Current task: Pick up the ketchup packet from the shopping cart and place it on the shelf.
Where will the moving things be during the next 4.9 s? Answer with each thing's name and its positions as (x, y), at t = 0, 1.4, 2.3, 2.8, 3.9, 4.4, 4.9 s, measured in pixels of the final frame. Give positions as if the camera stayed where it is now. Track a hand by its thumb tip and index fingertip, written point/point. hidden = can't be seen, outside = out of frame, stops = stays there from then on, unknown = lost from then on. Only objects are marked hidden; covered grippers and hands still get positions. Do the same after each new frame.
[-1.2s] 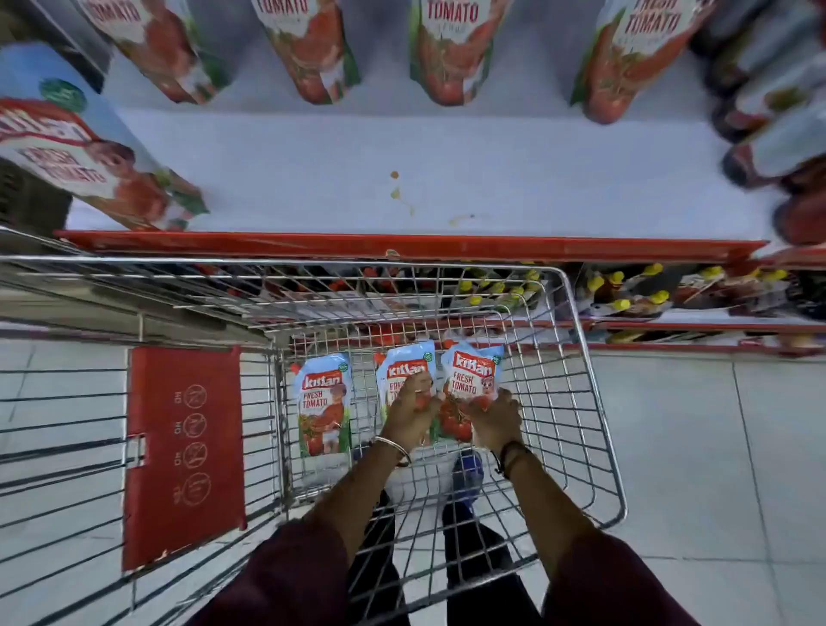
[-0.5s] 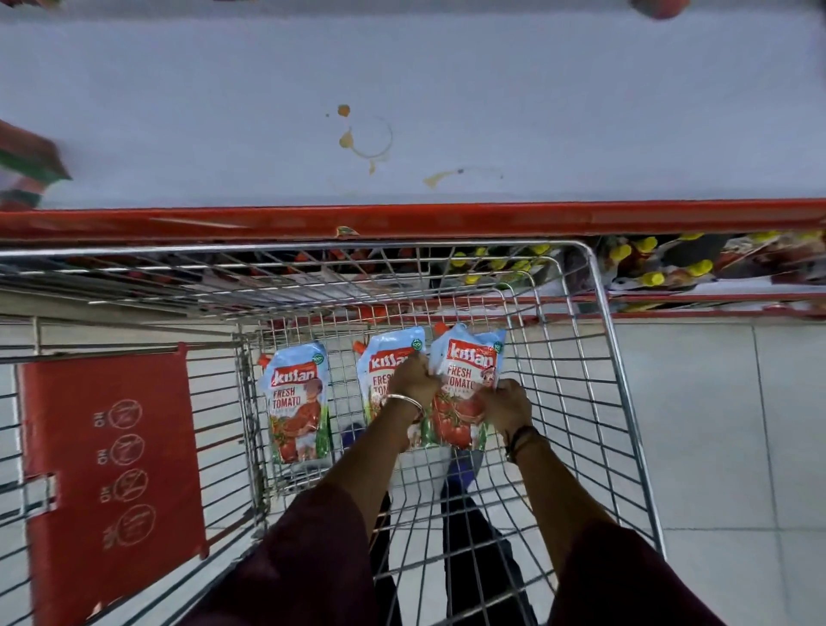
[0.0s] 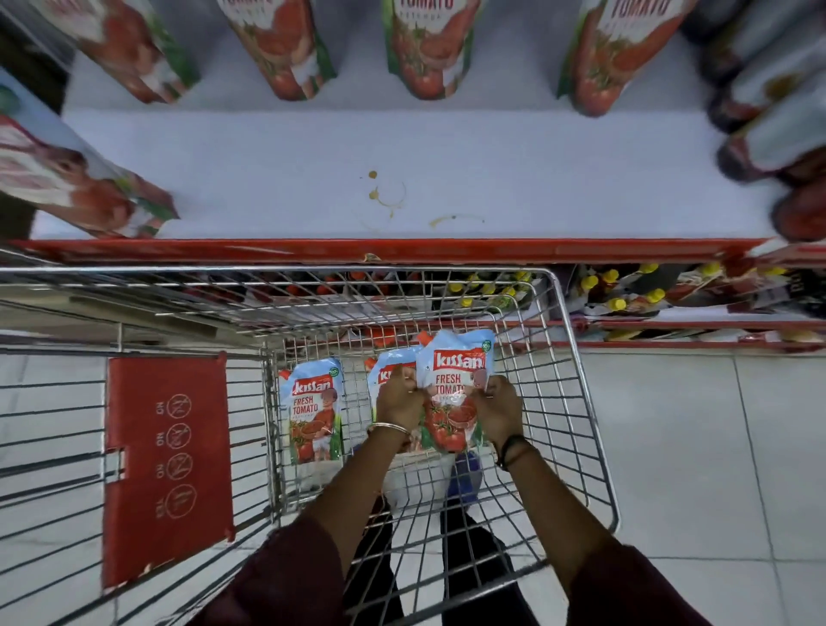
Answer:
Kissan ketchup pouch: (454, 388) (655, 156) (666, 156) stops
Kissan ketchup pouch: (392, 394) (392, 394) (392, 394) (406, 400) (414, 369) (447, 205) (460, 159)
left hand: (434, 394)/(425, 380) (609, 153)/(602, 128) (479, 252)/(470, 229) (376, 393)/(369, 388) (375, 402)/(350, 393) (375, 245)/(333, 222) (395, 156)/(380, 131)
right hand: (470, 384)/(476, 390) (706, 157)/(735, 167) (623, 269)/(648, 245) (417, 394)/(428, 395) (417, 389)/(430, 378) (463, 220)/(492, 213) (486, 153)/(507, 143)

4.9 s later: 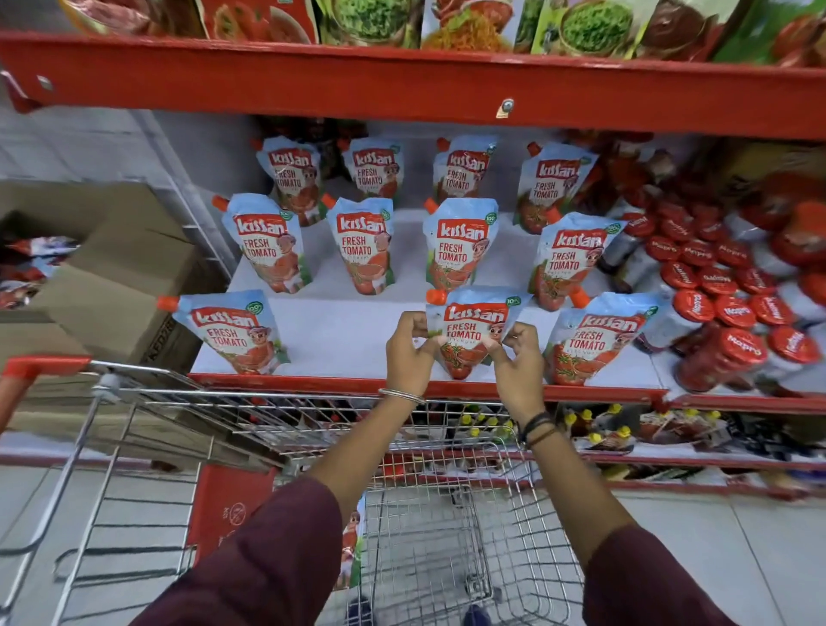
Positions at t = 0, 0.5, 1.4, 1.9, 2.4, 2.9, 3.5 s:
Kissan ketchup pouch: (470, 332) (471, 336) (494, 338) stops
Kissan ketchup pouch: (350, 546) (350, 546) (350, 546) (335, 529) (344, 531) (353, 480) (331, 350)
left hand: (439, 337)/(431, 325) (440, 347)/(433, 330) (338, 496)/(329, 496) (317, 531)/(314, 542) (335, 543)/(330, 545) (344, 495)/(330, 486) (325, 351)/(307, 339)
right hand: (489, 337)/(499, 332) (489, 344)/(498, 341) (380, 509)/(384, 502) (343, 539)/(356, 540) (355, 538)/(365, 539) (379, 493)/(383, 489) (370, 348)/(384, 346)

